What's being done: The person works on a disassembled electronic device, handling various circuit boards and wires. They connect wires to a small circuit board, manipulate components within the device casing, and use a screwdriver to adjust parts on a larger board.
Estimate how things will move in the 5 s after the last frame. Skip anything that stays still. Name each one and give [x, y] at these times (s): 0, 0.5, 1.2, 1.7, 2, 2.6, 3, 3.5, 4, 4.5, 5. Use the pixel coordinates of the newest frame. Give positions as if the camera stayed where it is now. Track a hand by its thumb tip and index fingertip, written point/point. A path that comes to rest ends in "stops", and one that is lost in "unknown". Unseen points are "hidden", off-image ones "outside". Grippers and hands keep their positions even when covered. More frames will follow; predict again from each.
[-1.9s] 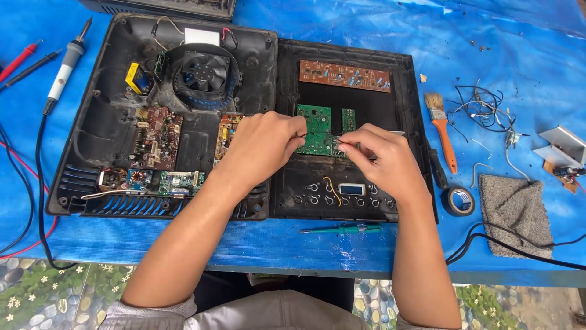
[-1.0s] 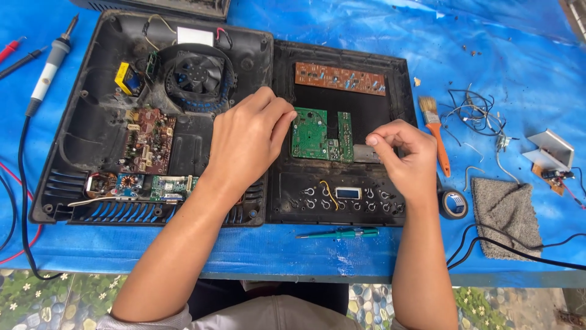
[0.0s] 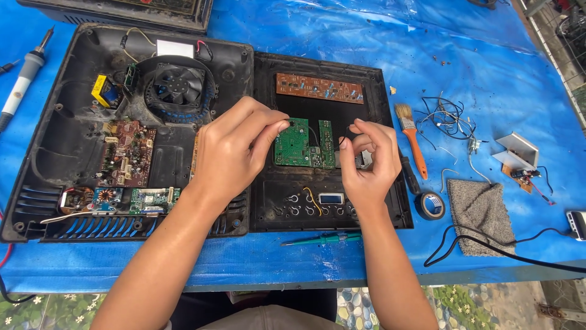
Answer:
short black wire: [317, 140] [320, 146] [329, 149] [330, 146] [337, 153] [323, 150] [323, 151] [303, 148] [308, 134] [324, 141] [181, 172]
left hand: [283, 120]/[288, 122] [290, 126]/[293, 129] [293, 128]/[295, 131] [298, 137]/[302, 141] [301, 142]/[304, 147] [289, 123]/[291, 127] [288, 123]/[288, 124] [290, 123]/[289, 124] [281, 122]/[281, 124] [288, 129]/[285, 130] [133, 176]/[134, 183]
right hand: [349, 135]/[358, 121] [344, 134]/[344, 131] [341, 135]/[338, 133] [342, 131]/[338, 125] [343, 131]/[337, 128] [326, 139]/[328, 122] [325, 143]/[349, 109] [301, 165]/[302, 151] [313, 149]/[310, 146] [332, 147]/[328, 138] [198, 181]/[189, 172]

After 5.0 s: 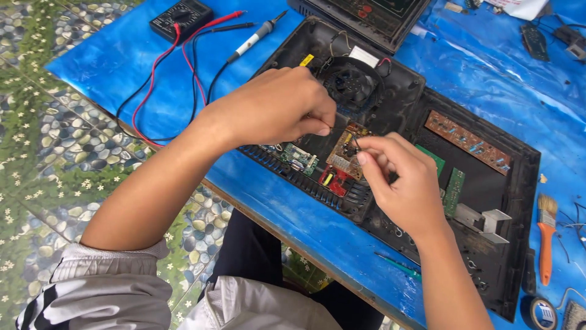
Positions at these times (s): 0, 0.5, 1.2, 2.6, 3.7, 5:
short black wire: [354, 142] [325, 121] [338, 146] [347, 141] [332, 161] [344, 157]
left hand: [321, 128]/[319, 133] [302, 123]/[303, 125] [302, 143]/[303, 146] [322, 143]/[318, 140] [297, 158]/[297, 151] [301, 167]/[306, 158]
right hand: [362, 155]/[357, 146] [336, 126]/[328, 123] [321, 137]/[318, 143] [333, 139]/[335, 142] [328, 154]/[333, 158] [355, 158]/[354, 164]

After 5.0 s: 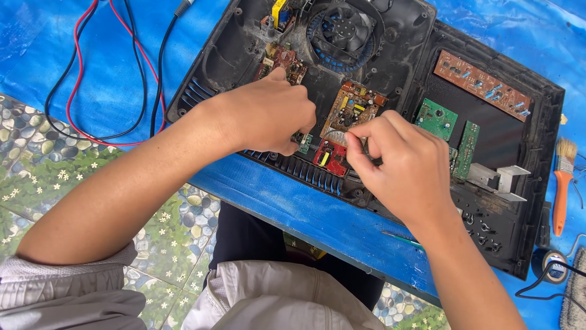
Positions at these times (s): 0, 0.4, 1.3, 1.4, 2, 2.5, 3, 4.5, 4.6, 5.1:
short black wire: [346, 134] [351, 134] [403, 221] [398, 231] [412, 296] [417, 314] [419, 310] [426, 322] stops
small green circuit board with white connector: [302, 144] [303, 141] [331, 257] [336, 268] [362, 280] [370, 291] [372, 295] stops
left hand: [293, 147]/[298, 134] [296, 135]/[297, 137] [329, 288]/[298, 272] [333, 309]/[301, 286] outside/[325, 312] outside/[342, 314] outside/[345, 318] outside outside outside
right hand: [359, 134]/[359, 142] [359, 131]/[367, 146] [415, 227]/[427, 223] [407, 237]/[419, 233] [413, 297]/[434, 297] [415, 312]/[438, 315] [419, 316]/[432, 309] [435, 326]/[440, 320] [435, 324]/[439, 318] [427, 323]/[441, 322]

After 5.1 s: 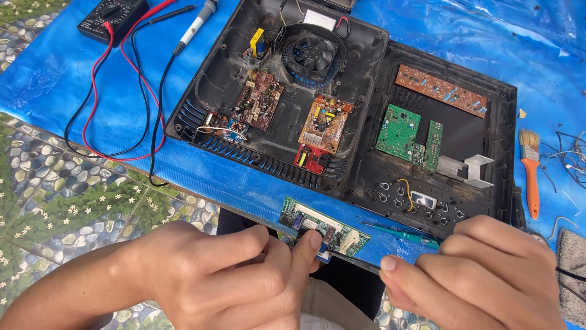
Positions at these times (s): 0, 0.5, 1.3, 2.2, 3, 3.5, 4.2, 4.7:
short black wire: [377, 267] [383, 262] [398, 246] [374, 224] [420, 202] [427, 242] [429, 257] [430, 258]
small green circuit board with white connector: [323, 229] [324, 227] [333, 220] [336, 205] [355, 184] [376, 198] [389, 198] [399, 192]
left hand: [299, 305]/[297, 267] [304, 309]/[288, 272] [320, 299]/[296, 271] [321, 262]/[308, 252] [349, 236]/[351, 202] [371, 240]/[369, 221] [380, 228]/[383, 228] [393, 225]/[399, 224]
right hand: [380, 266]/[391, 263] [401, 247]/[405, 264] [385, 285]/[373, 242] [363, 226]/[357, 224] [382, 192]/[371, 174] [395, 223]/[393, 198] [402, 239]/[404, 213] [409, 237]/[414, 218]

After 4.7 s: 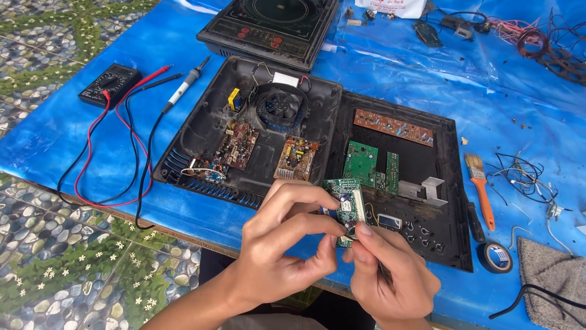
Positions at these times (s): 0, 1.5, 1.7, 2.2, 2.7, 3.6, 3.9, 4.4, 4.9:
short black wire: [380, 266] [398, 232] [394, 240] [376, 282] [392, 257] [365, 261] [356, 263] [361, 283] [349, 259]
small green circuit board with white connector: [344, 209] [323, 218] [319, 217] [313, 224] [309, 219] [298, 273] [302, 272] [299, 274] [302, 277]
left hand: [334, 232]/[341, 233] [301, 234]/[316, 233] [296, 233]/[313, 232] [303, 244]/[312, 238] [304, 242]/[313, 229] [323, 243]/[319, 255] [328, 252]/[321, 262] [335, 263]/[330, 252] [332, 256]/[327, 260]
right hand: [362, 249]/[364, 232] [378, 219]/[386, 220] [372, 226]/[380, 223] [357, 265]/[372, 262] [379, 249]/[396, 251] [352, 269]/[369, 264] [351, 291]/[351, 236] [364, 261]/[360, 255] [356, 260]/[355, 257]

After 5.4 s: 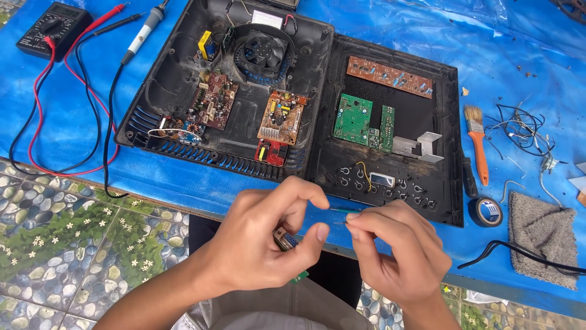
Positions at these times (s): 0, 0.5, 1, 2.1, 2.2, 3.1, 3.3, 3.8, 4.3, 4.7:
short black wire: [348, 221] [335, 221] [344, 223] [339, 252] [333, 255] [326, 252] [326, 250] [323, 247] [329, 232] hidden
small green circuit board with white connector: [289, 252] [301, 251] [299, 219] [317, 230] [315, 233] [312, 229] [312, 228] [313, 224] [320, 213] [408, 216]
left hand: [324, 226]/[322, 207] [327, 223]/[319, 231] [295, 194]/[303, 195] [308, 239]/[305, 246] [308, 244]/[303, 252] [306, 233]/[292, 256] [305, 234]/[291, 256] [305, 234]/[293, 251] [318, 226]/[314, 228] [395, 229]/[409, 220]
right hand: [356, 222]/[356, 219] [347, 223]/[345, 219] [362, 220]/[351, 213] [351, 254]/[345, 250] [347, 256]/[340, 250] [339, 252]/[332, 248] [339, 247]/[333, 246] [339, 248]/[331, 244] [342, 235]/[336, 230] [397, 252]/[421, 223]

